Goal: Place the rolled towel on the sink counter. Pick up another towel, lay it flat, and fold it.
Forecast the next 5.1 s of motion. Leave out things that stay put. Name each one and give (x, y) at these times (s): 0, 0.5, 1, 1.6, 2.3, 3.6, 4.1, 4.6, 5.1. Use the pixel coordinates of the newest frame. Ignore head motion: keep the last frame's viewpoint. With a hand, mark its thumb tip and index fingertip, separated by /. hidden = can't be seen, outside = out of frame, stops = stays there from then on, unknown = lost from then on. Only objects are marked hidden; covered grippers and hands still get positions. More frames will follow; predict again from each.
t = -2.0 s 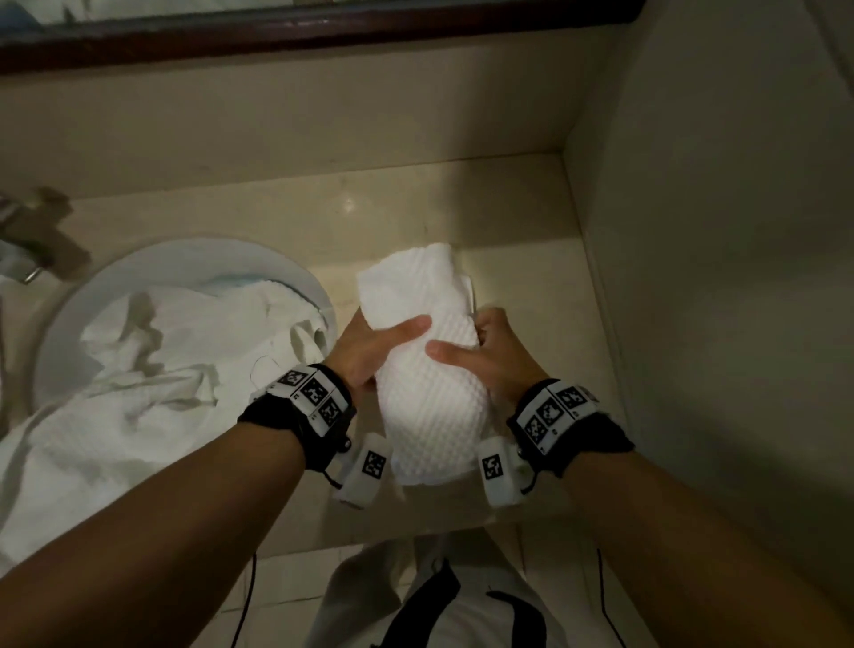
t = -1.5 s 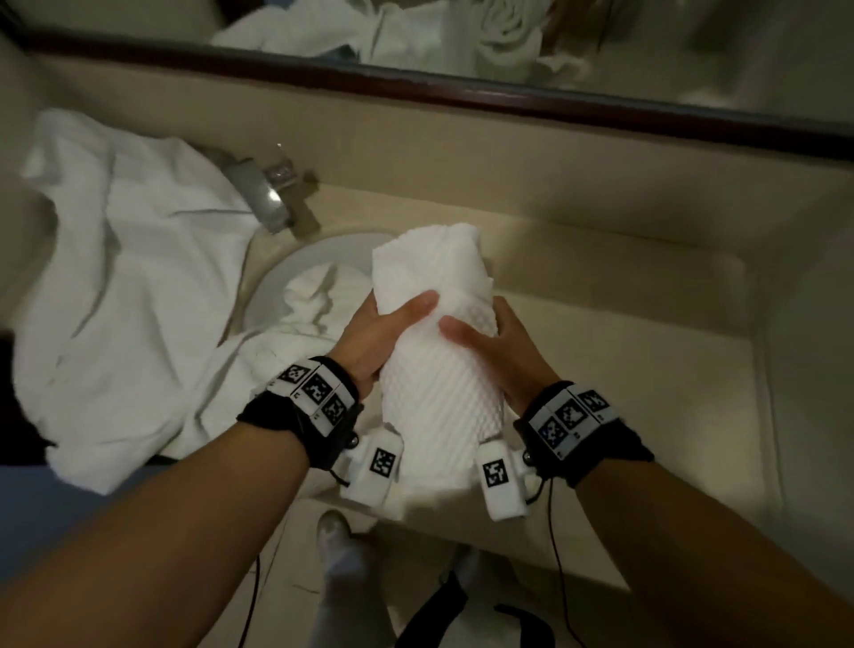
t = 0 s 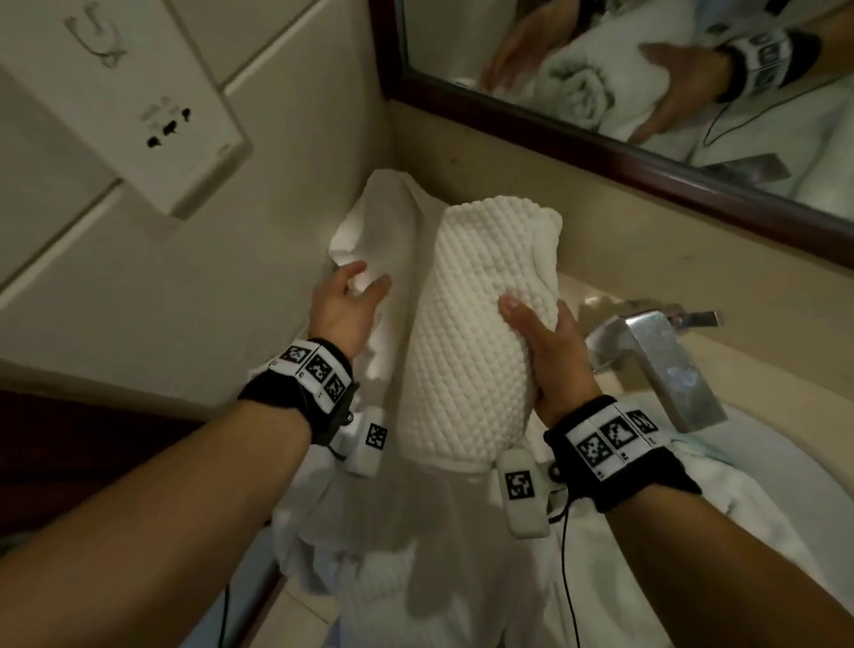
rolled white textured towel: (478, 334) (463, 305) (427, 246) (394, 234) (387, 234) (408, 237) (389, 232) stops
white towel with embossed flower: (420, 521) (396, 475) (446, 500) (449, 473) stops
left hand: (386, 275)/(365, 260) (400, 256)/(405, 262) (444, 381)/(443, 359) (456, 388)/(459, 349) (417, 297)/(418, 340) (403, 185)/(403, 175) (470, 307)/(474, 297) (484, 380)/(449, 330) (466, 332)/(455, 346)
right hand: (500, 295)/(511, 284) (479, 262)/(493, 256) (445, 202)/(456, 199) (388, 188)/(437, 209) (395, 200)/(434, 220) (429, 167)/(450, 181) (526, 222)/(526, 237) (554, 406)/(569, 416) (491, 381)/(504, 366)

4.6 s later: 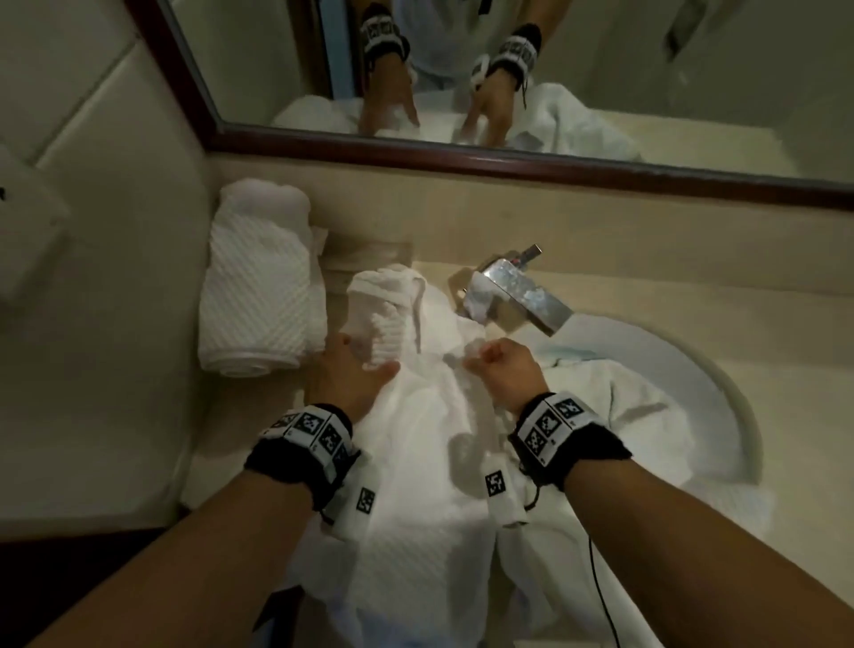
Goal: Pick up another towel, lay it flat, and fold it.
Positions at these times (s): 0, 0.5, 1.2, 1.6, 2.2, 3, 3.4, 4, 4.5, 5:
white towel with embossed flower: (420, 461) (402, 464) (415, 462) (504, 561) hidden outside hidden hidden hidden outside
left hand: (398, 363)/(351, 337) (365, 330)/(361, 349) (360, 290)/(355, 301) (384, 264)/(382, 292) unknown
right hand: (460, 358)/(474, 362) (403, 362)/(410, 348) (504, 284)/(496, 290) (664, 274)/(636, 287) unknown

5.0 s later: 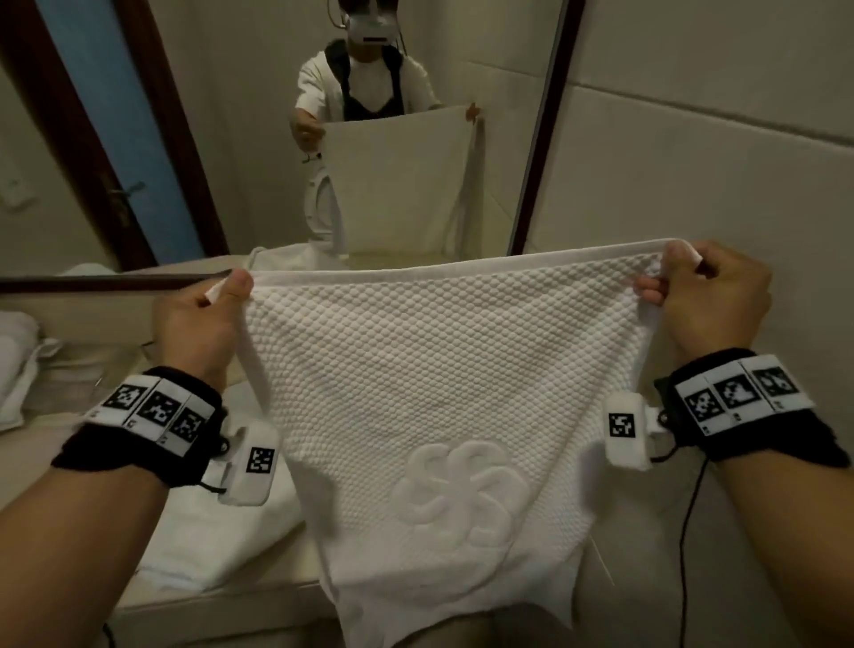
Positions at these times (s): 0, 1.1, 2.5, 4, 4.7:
white towel with embossed flower: (456, 454) (430, 437) (435, 461) (428, 447) (431, 458)
left hand: (242, 268)/(247, 273) (340, 323)/(341, 319) (349, 395)/(343, 390) (300, 513)/(310, 510) (314, 563)/(304, 542)
right hand: (677, 238)/(656, 266) (503, 310)/(507, 318) (510, 386)/(511, 384) (497, 501)/(511, 492) (495, 520)/(510, 505)

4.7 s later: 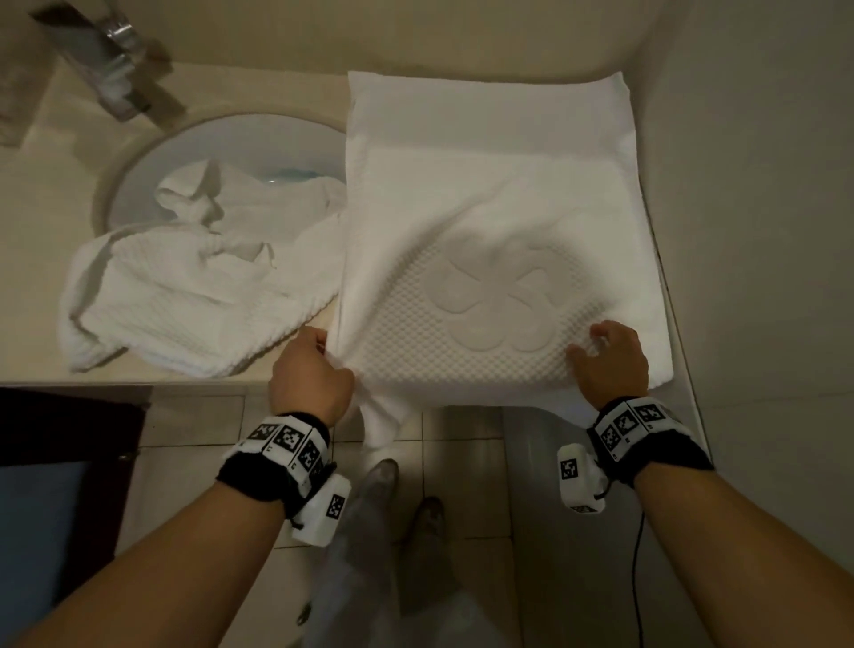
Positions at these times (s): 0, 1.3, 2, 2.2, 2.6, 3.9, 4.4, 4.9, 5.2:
white towel with embossed flower: (494, 261) (492, 259) (473, 249) (473, 249) (473, 249) (480, 233) (506, 224) (562, 243) (574, 246)
left hand: (347, 368)/(333, 343) (315, 378)/(326, 374) (296, 338)/(287, 351) (280, 257)/(281, 271) (283, 154)/(297, 166) (371, 205)/(355, 211) (409, 160)/(393, 176) (567, 129)/(561, 143) (612, 137)/(608, 142)
right hand: (572, 346)/(592, 331) (580, 359)/(604, 338) (506, 233)/(514, 228) (426, 160)/(431, 158) (360, 82)/(367, 84) (377, 77)/(377, 75) (420, 29)/(420, 31) (581, 2)/(568, 5) (645, 15)/(621, 22)

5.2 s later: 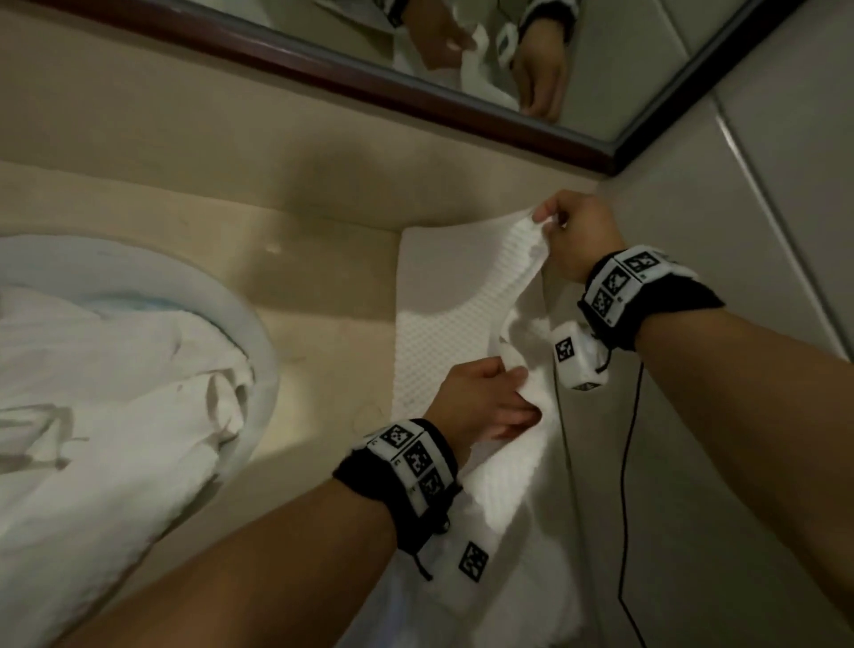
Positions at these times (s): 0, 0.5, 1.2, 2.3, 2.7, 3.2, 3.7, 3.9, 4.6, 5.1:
white towel with embossed flower: (480, 448) (478, 412) (477, 413) (478, 452) (478, 479) (487, 494) (484, 462) (480, 453) (478, 445) (485, 453)
left hand: (527, 375)/(522, 387) (557, 382)/(560, 388) (571, 407)/(573, 390) (446, 630)/(427, 613) outside outside outside outside outside (444, 563)/(406, 541)
right hand: (562, 224)/(538, 222) (561, 267)/(542, 251) (517, 294)/(531, 295) (447, 515)/(478, 520) (501, 562)/(517, 550) (598, 579)/(606, 568) (595, 572)/(594, 559) (590, 573)/(589, 565) (551, 594)/(574, 553) (550, 585)/(573, 548)

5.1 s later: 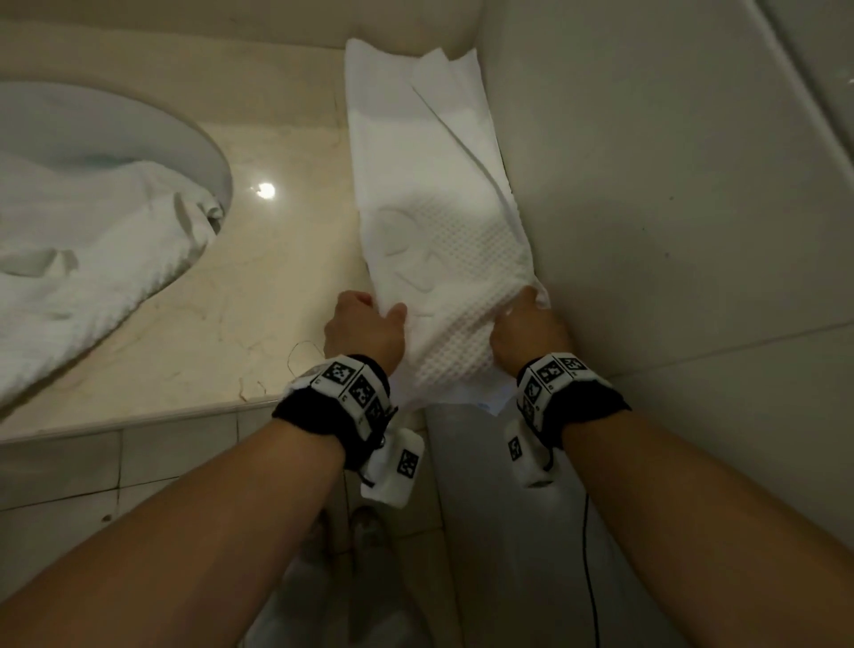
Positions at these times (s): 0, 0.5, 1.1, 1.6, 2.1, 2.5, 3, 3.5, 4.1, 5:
white towel with embossed flower: (443, 238) (399, 242) (372, 241) (385, 249) (393, 245) (379, 234) (359, 211) (359, 207) (355, 234) (379, 283)
left hand: (401, 300)/(371, 300) (329, 318)/(318, 339) (313, 292)/(280, 263) (345, 117)/(338, 121) (328, 94)/(311, 101) (288, 94)/(285, 94) (247, 70)/(239, 58) (263, 128)/(259, 131) (279, 347)/(287, 355) (341, 453)/(341, 441)
right hand: (507, 321)/(530, 297) (455, 308)/(479, 300) (397, 253)/(414, 220) (403, 151)/(421, 119) (446, 131)/(475, 115) (423, 122)/(445, 131) (378, 58)/(416, 63) (398, 109)/(422, 122) (473, 353)/(477, 366) (449, 421)/(460, 407)

